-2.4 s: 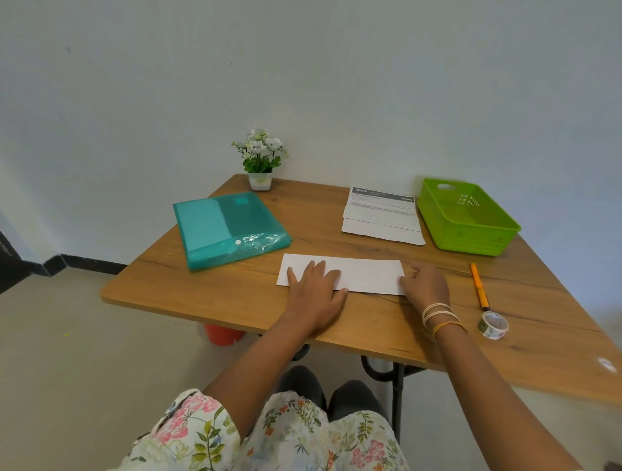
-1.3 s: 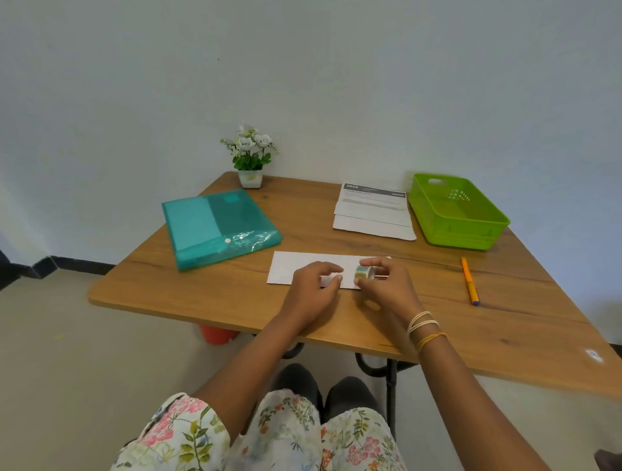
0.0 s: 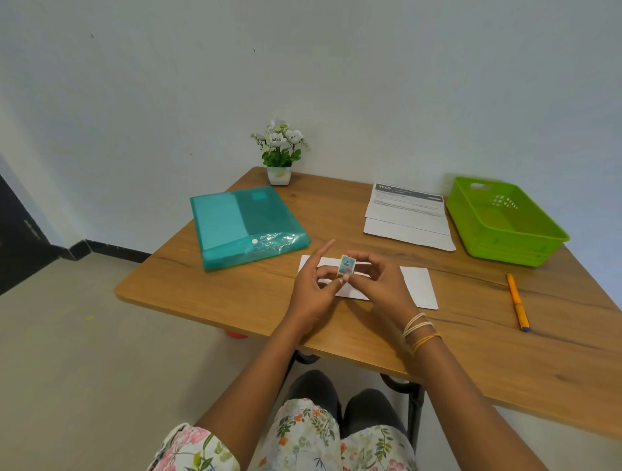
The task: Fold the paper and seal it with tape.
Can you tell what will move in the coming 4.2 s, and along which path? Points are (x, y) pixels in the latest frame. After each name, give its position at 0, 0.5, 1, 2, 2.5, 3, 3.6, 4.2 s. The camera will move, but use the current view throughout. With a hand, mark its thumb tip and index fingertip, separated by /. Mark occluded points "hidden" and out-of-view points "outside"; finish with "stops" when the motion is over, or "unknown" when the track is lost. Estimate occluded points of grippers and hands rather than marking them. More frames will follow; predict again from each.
small roll of sticker tape: (346, 267) (346, 269) (347, 274) (357, 279) (368, 266) stops
small teal stamp sticker: (347, 264) (349, 271) (351, 276) (382, 274) (418, 274) stops
left hand: (346, 276)/(332, 240) (342, 274)/(348, 267) (348, 279)/(351, 269) (354, 282)/(350, 269) (368, 270)/(365, 263) stops
right hand: (343, 274)/(346, 253) (348, 276)/(349, 258) (356, 272)/(353, 270) (387, 270)/(387, 271) (421, 274)/(421, 268) stops

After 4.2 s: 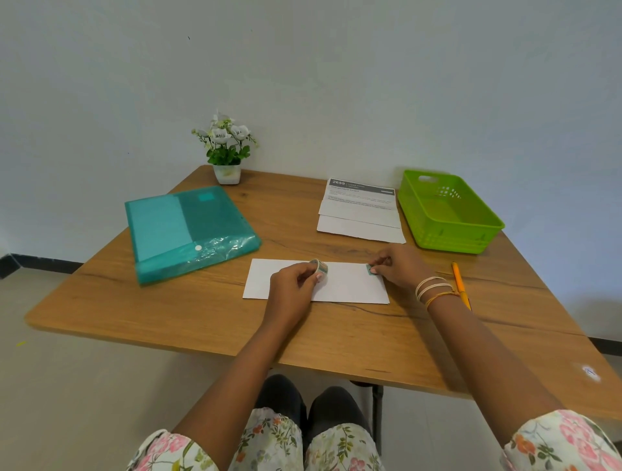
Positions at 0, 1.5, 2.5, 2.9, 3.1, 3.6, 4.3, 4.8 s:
white envelope: (317, 282) (317, 282) (317, 282) (320, 280) (323, 272) (347, 251) (451, 204) (445, 211)
small roll of sticker tape: (320, 268) (329, 273) (407, 263) stops
small teal stamp sticker: (372, 269) hidden (374, 270) (373, 265) (373, 247) (368, 198) hidden hidden
left hand: (317, 272)/(314, 260) (326, 280)/(327, 269) (306, 272)/(310, 267) (294, 278)/(272, 258) (302, 274)/(276, 248) (329, 235)/(319, 245) (435, 210)/(425, 200) (437, 222)/(430, 212)
right hand: (373, 269)/(370, 265) (335, 263)/(335, 263) (375, 274)/(387, 282) (363, 277)/(383, 269) (371, 267)/(371, 260) (367, 243)/(369, 242) (456, 209)/(464, 210) (463, 211)/(470, 211)

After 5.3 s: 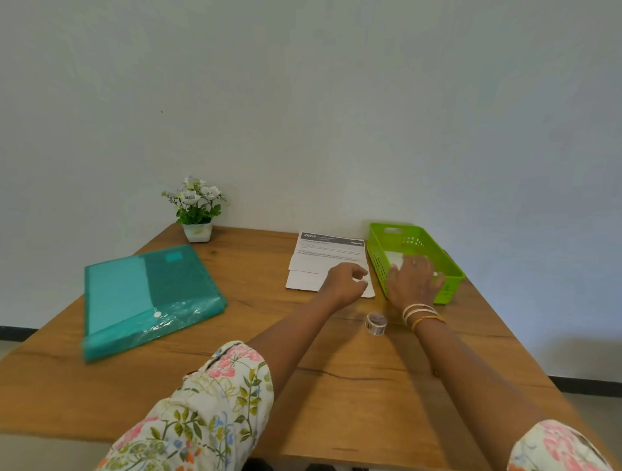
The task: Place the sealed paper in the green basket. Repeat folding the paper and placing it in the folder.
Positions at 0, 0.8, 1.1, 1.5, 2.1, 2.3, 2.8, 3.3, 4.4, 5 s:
white envelope: (398, 261) (411, 267) stops
printed paper sheet with dark header: (328, 253) (328, 253) (328, 253) (327, 255) (328, 249) (321, 248) (260, 302) (256, 332) (273, 328) (275, 327)
left hand: (363, 282)/(365, 273) (198, 322)/(203, 309) (253, 324)/(248, 303) (260, 320)/(254, 302) (267, 311)/(261, 294) (266, 309)/(260, 296) (202, 289)/(235, 289) (213, 335)/(215, 314) (216, 331)/(194, 297) (221, 332)/(197, 299)
right hand: (396, 267)/(406, 261) (231, 330)/(232, 310) (271, 297)/(275, 284) (291, 273)/(302, 264) (308, 260)/(308, 261) (304, 261)/(301, 260) (310, 312)/(302, 305) (297, 330)/(295, 335) (292, 332)/(295, 312) (299, 331)/(312, 309)

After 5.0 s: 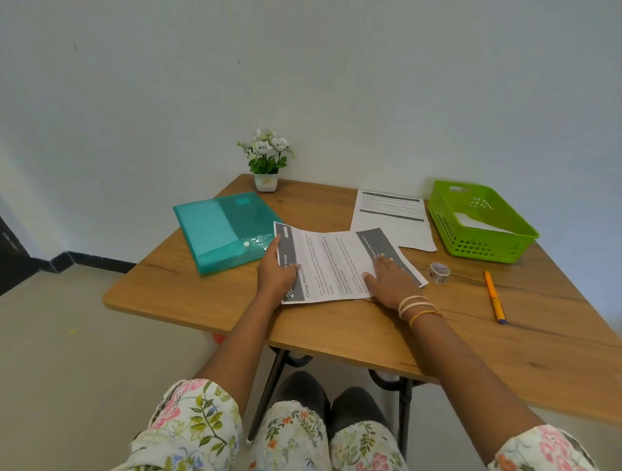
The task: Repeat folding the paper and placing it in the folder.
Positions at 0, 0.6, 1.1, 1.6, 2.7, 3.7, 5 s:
printed paper sheet with dark header: (344, 265) (351, 263) (364, 262) (362, 268) (363, 269) (344, 272) (347, 280)
left hand: (297, 264)/(276, 236) (285, 255)/(284, 239) (294, 249)/(296, 245) (306, 257)/(299, 243) (304, 260)/(303, 243) (310, 266)/(301, 247) (341, 281)/(339, 265)
right hand: (364, 272)/(374, 255) (310, 308)/(318, 271) (332, 275)/(341, 254) (335, 287)/(344, 269) (353, 261)/(350, 253) (329, 287)/(335, 278) (369, 293)/(369, 277)

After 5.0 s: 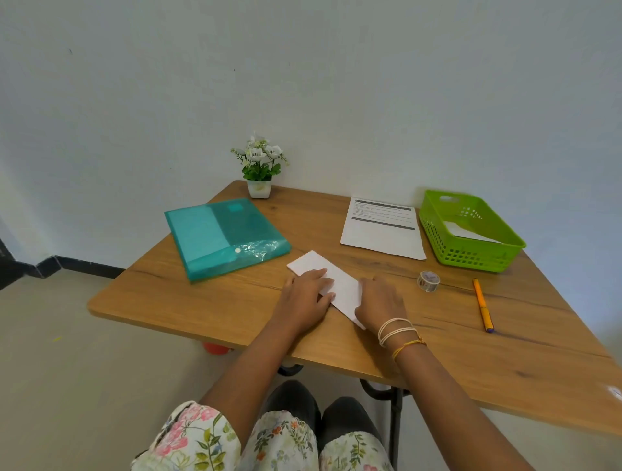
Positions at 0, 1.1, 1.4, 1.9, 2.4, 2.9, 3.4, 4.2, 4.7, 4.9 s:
printed paper sheet with dark header: (338, 288) (342, 300) (340, 291) (330, 275) stops
teal plastic folder: (224, 238) (224, 238) (224, 238) (224, 238) (227, 241) (235, 246) (239, 250) stops
left hand: (332, 289)/(331, 273) (332, 302)/(324, 272) (327, 293)/(326, 270) (269, 269)/(263, 243) (253, 259)/(243, 249) (271, 281)/(268, 279) (241, 279)/(241, 253) (219, 278)/(232, 269) (237, 277)/(234, 257) (239, 278)/(234, 257)
right hand: (360, 301)/(360, 285) (355, 300)/(369, 280) (348, 298)/(354, 280) (306, 280)/(316, 268) (290, 284)/(299, 275) (279, 284)/(271, 274) (288, 288)/(276, 280) (256, 281)/(262, 279) (247, 269)/(244, 267) (238, 261)/(239, 272)

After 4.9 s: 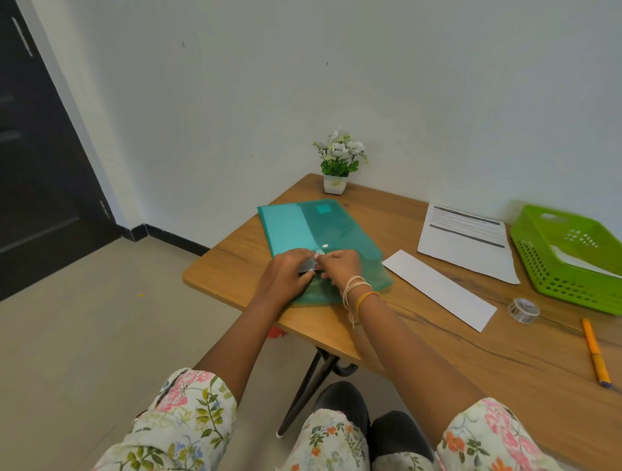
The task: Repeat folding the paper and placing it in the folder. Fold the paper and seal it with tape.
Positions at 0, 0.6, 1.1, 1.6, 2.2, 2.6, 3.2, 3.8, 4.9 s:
printed paper sheet with dark header: (439, 289) (439, 289) (439, 289) (439, 289) (439, 289) (439, 289) (439, 289) (439, 289) (465, 288)
teal plastic folder: (319, 247) (319, 246) (316, 245) (320, 242) (317, 245) (317, 245) (312, 242) (301, 240) (300, 240)
white envelope: (292, 234) (304, 240) (333, 258) (385, 224) (412, 225) (395, 249) (398, 260) (361, 238) (376, 250)
left hand: (314, 271)/(311, 251) (310, 271)/(310, 252) (320, 277)/(315, 257) (316, 263)/(317, 262) (358, 245)/(356, 225) (373, 232)/(376, 234) (362, 276)/(353, 250) (347, 259)/(341, 245) (362, 274)/(360, 273)
right hand: (315, 255)/(315, 266) (340, 256)/(341, 263) (389, 237)/(392, 237) (439, 213)/(447, 213) (462, 237)/(473, 223) (442, 269)/(437, 256) (428, 283)/(429, 270) (388, 261)/(378, 244) (423, 272)/(440, 265)

